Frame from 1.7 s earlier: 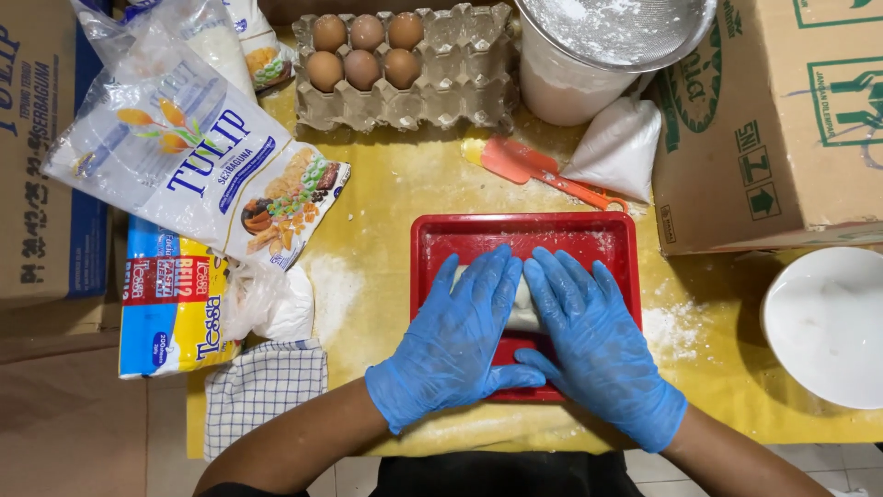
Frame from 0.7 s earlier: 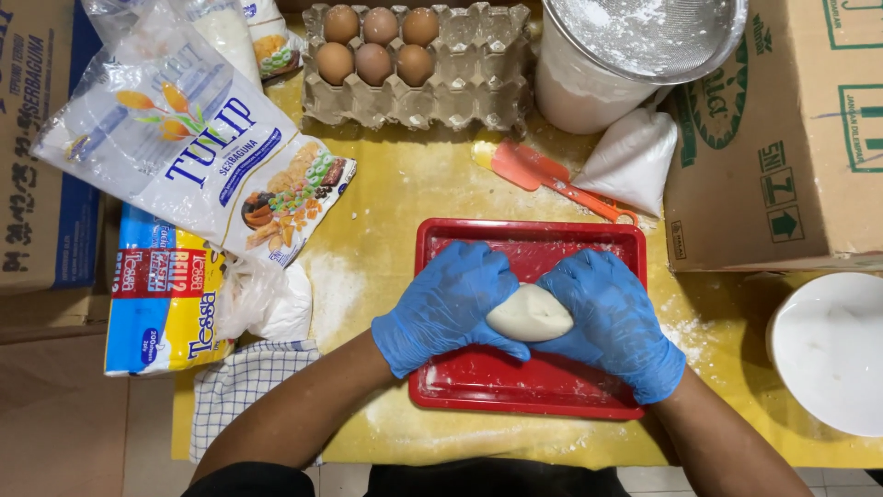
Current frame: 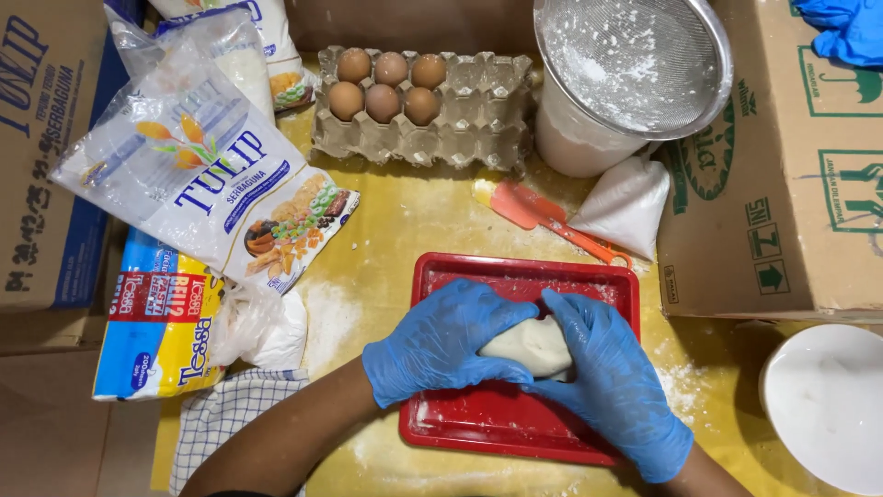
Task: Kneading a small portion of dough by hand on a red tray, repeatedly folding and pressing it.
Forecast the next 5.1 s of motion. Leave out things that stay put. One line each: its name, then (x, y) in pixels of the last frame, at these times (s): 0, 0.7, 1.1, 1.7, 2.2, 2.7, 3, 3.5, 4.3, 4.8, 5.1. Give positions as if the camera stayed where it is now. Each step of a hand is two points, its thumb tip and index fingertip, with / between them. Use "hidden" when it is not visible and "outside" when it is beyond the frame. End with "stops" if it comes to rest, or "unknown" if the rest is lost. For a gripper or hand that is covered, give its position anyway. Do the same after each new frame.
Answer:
white dough ball: (530, 345) (531, 359) (526, 340) (543, 350) (593, 451) (549, 406) (712, 392) (529, 356) (535, 366) stops
left hand: (528, 380)/(533, 317) (524, 381)/(520, 336) (538, 395)/(530, 312) (530, 381)/(535, 315) outside/(611, 393) (518, 408)/(514, 294) (428, 326)/(459, 277) (505, 407)/(496, 311) (510, 346)/(509, 353) (504, 384)/(494, 367) (525, 436)/(520, 322)
right hand: (519, 382)/(543, 295) (523, 394)/(545, 338) (542, 356)/(552, 315) (534, 387)/(556, 308) (657, 337)/(581, 316) (557, 459)/(541, 350) (693, 484)/(782, 337) (543, 414)/(544, 329) (558, 388)/(539, 352) (535, 387)/(547, 379) (525, 443)/(556, 311)

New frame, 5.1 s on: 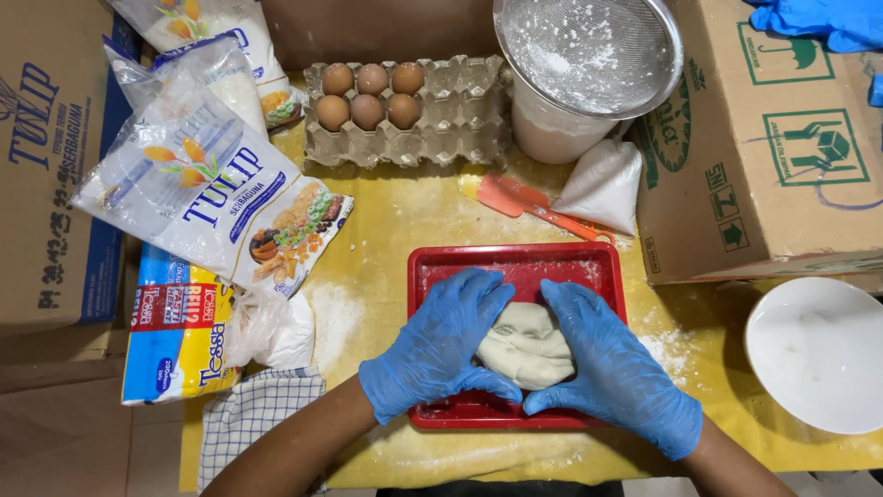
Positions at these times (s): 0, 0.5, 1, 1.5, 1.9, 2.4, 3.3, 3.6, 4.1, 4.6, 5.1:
white dough ball: (526, 345) (521, 335) (514, 335) (519, 329) (536, 359) (555, 390) (556, 347) (509, 334) (516, 334) (522, 334) (521, 330)
left hand: (519, 405)/(508, 303) (519, 350)/(508, 316) (521, 389)/(512, 317) (521, 371)/(500, 308) (523, 408)/(520, 340) (544, 425)/(558, 344) (436, 276)/(468, 267) (510, 391)/(498, 294) (518, 365)/(501, 321) (520, 384)/(494, 336) (520, 333)/(502, 309)
right hand: (522, 415)/(541, 290) (519, 354)/(526, 314) (532, 376)/(529, 319) (516, 361)/(519, 294) (572, 378)/(531, 334) (624, 326)/(585, 286) (583, 400)/(586, 379) (528, 399)/(534, 304) (524, 370)/(530, 318) (538, 370)/(533, 335) (530, 343)/(534, 295)

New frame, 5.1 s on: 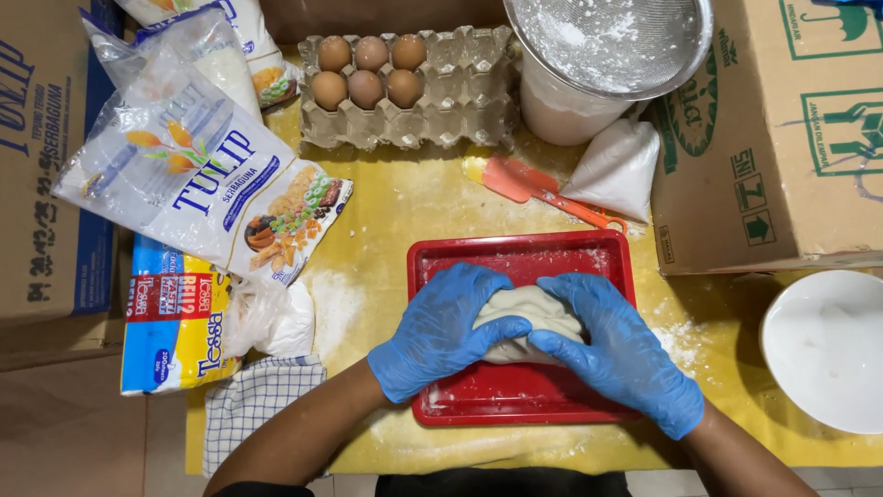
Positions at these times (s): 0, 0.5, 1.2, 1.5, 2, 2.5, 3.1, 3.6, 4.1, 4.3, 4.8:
left hand: (524, 327)/(506, 300) (526, 326)/(513, 298) (521, 390)/(536, 280) (542, 389)/(539, 267) (476, 332)/(458, 285) (497, 322)/(506, 273) (477, 308)/(471, 269) (497, 358)/(483, 285) (508, 362)/(518, 284) (498, 316)/(508, 284) (518, 349)/(505, 272)
right hand: (535, 336)/(540, 285) (541, 318)/(543, 284) (517, 383)/(512, 275) (507, 374)/(506, 277) (541, 393)/(576, 297) (540, 390)/(531, 281) (552, 359)/(557, 284) (544, 411)/(565, 296) (533, 412)/(542, 282) (563, 332)/(541, 271) (534, 362)/(527, 286)

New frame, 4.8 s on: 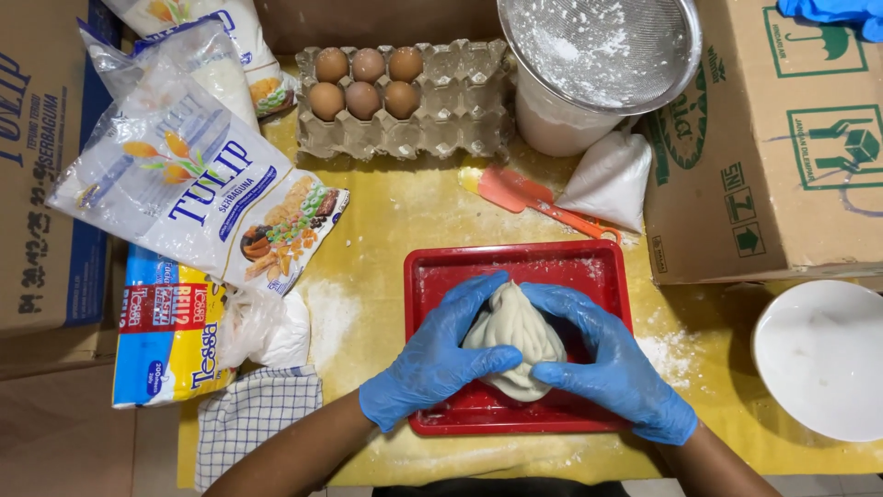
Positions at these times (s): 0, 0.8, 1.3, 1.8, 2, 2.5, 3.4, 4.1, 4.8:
white dough ball: (515, 342) (520, 368) (554, 391) (555, 361) (512, 348) (520, 341) stops
left hand: (515, 355)/(503, 279) (502, 365)/(488, 285) (427, 310)/(466, 272) (409, 305)/(448, 265) (412, 308)/(447, 263) (515, 386)/(499, 297) (513, 368)/(495, 274) (513, 331)/(504, 275) (500, 398)/(512, 304)
right hand: (532, 367)/(524, 292) (506, 354)/(503, 297) (586, 324)/(586, 361) (575, 367)/(575, 355) (581, 387)/(559, 263) (536, 381)/(551, 299) (522, 385)/(520, 289) (527, 328)/(524, 291) (529, 390)/(527, 306)

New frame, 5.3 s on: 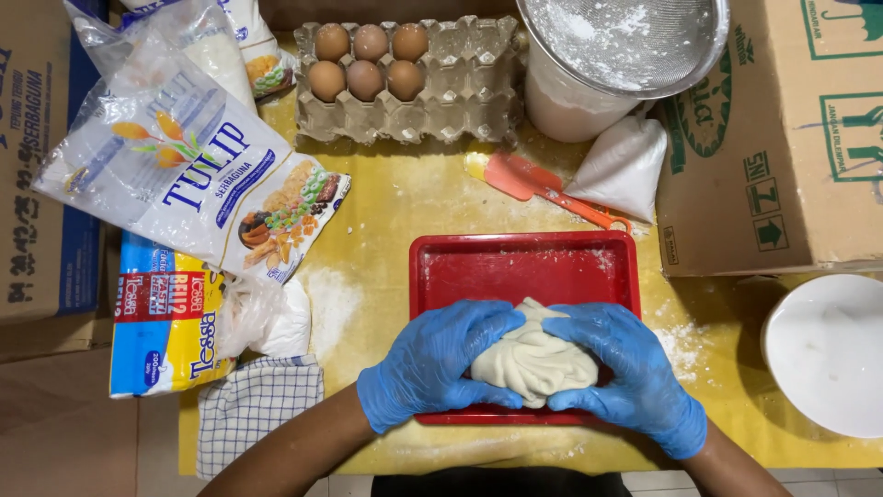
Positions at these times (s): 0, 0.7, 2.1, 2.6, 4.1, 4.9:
white dough ball: (534, 358) (521, 337) (556, 419) (564, 399) (534, 321) (525, 313)
left hand: (520, 396)/(517, 315) (525, 359)/(524, 299) (537, 289)/(551, 277) (496, 255)/(513, 255) (532, 351)/(503, 311) (521, 402)/(525, 296)
right hand: (551, 401)/(551, 321) (523, 387)/(530, 320) (637, 367)/(549, 281) (552, 447)/(545, 327) (539, 335)/(555, 305) (535, 338)/(544, 328)

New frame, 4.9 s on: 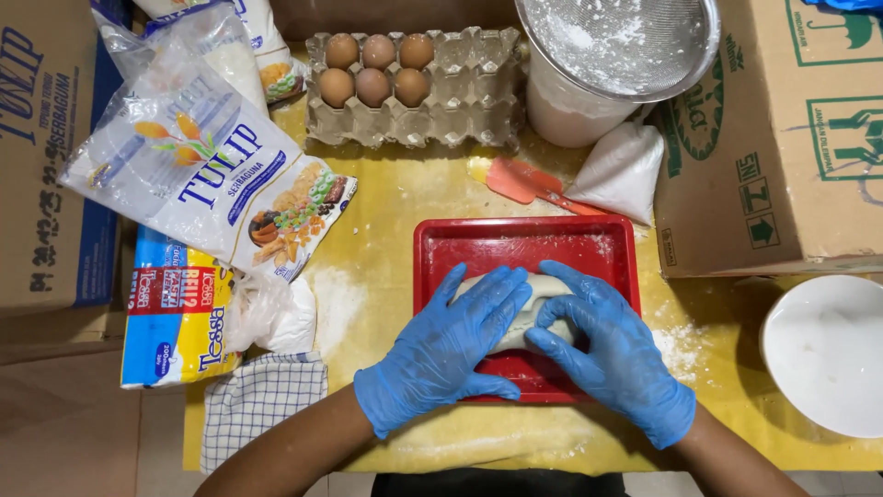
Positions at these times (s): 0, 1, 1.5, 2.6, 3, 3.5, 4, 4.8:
white dough ball: (524, 309) (528, 306) (537, 304) (526, 304) (528, 296) (562, 331) (539, 337) (559, 313)
left hand: (520, 398)/(525, 292) (536, 335)/(519, 282) (532, 343)/(522, 287) (535, 314)/(522, 263) (536, 349)/(515, 276) (545, 357)/(544, 299) (525, 337)/(529, 318) (467, 298)/(482, 240)
right hand: (534, 334)/(544, 324) (531, 350)/(538, 287) (537, 349)/(545, 287) (523, 352)/(532, 270) (517, 330)/(522, 266) (655, 273)/(558, 242) (598, 307)/(527, 305) (558, 346)/(585, 282)

